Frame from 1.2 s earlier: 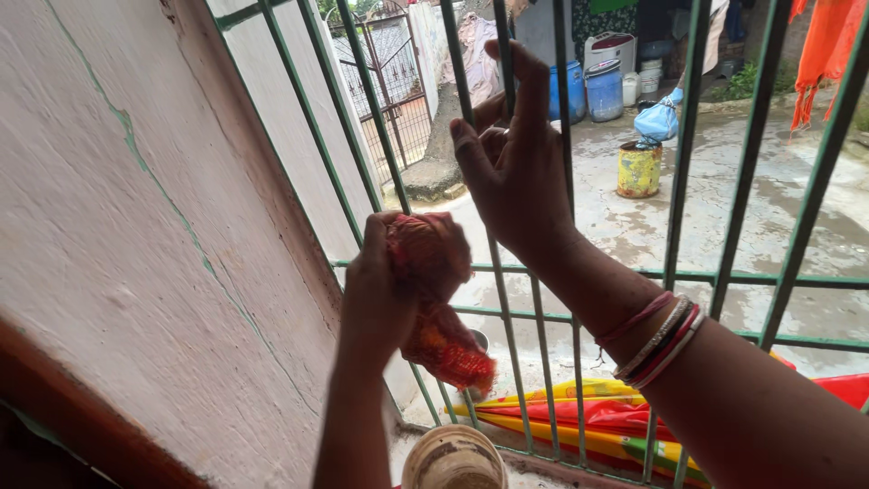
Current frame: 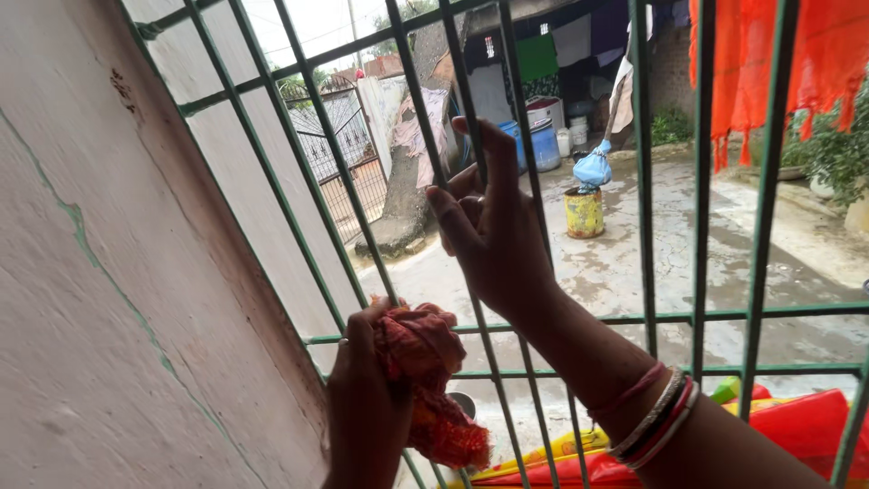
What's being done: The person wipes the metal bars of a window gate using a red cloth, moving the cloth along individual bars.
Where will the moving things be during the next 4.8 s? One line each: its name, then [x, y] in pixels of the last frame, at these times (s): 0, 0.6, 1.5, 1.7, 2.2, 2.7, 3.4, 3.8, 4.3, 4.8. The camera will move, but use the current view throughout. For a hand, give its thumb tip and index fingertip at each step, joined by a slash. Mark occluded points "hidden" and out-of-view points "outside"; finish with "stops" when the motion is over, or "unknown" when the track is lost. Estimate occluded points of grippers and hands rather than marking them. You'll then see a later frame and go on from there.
red cloth: [424, 367] [347, 327] [393, 368] [374, 242] [418, 375] [350, 212] [391, 362] [394, 395] [363, 430] [385, 417]
left hand: [406, 345]/[383, 306] [361, 317]/[323, 299] [390, 293]/[341, 277] [382, 231]/[336, 203] [421, 332]/[396, 309] [366, 203]/[290, 162] [411, 338]/[363, 302] [404, 371]/[368, 340] [393, 396]/[328, 375] [403, 373]/[346, 356]
right hand: [434, 197]/[464, 121] [435, 198]/[464, 120] [434, 203]/[465, 131] [433, 201]/[465, 133] [437, 208]/[467, 138] [439, 206]/[473, 135] [426, 218]/[465, 141] [430, 233]/[471, 153] [440, 356]/[418, 301] outside/[447, 448]

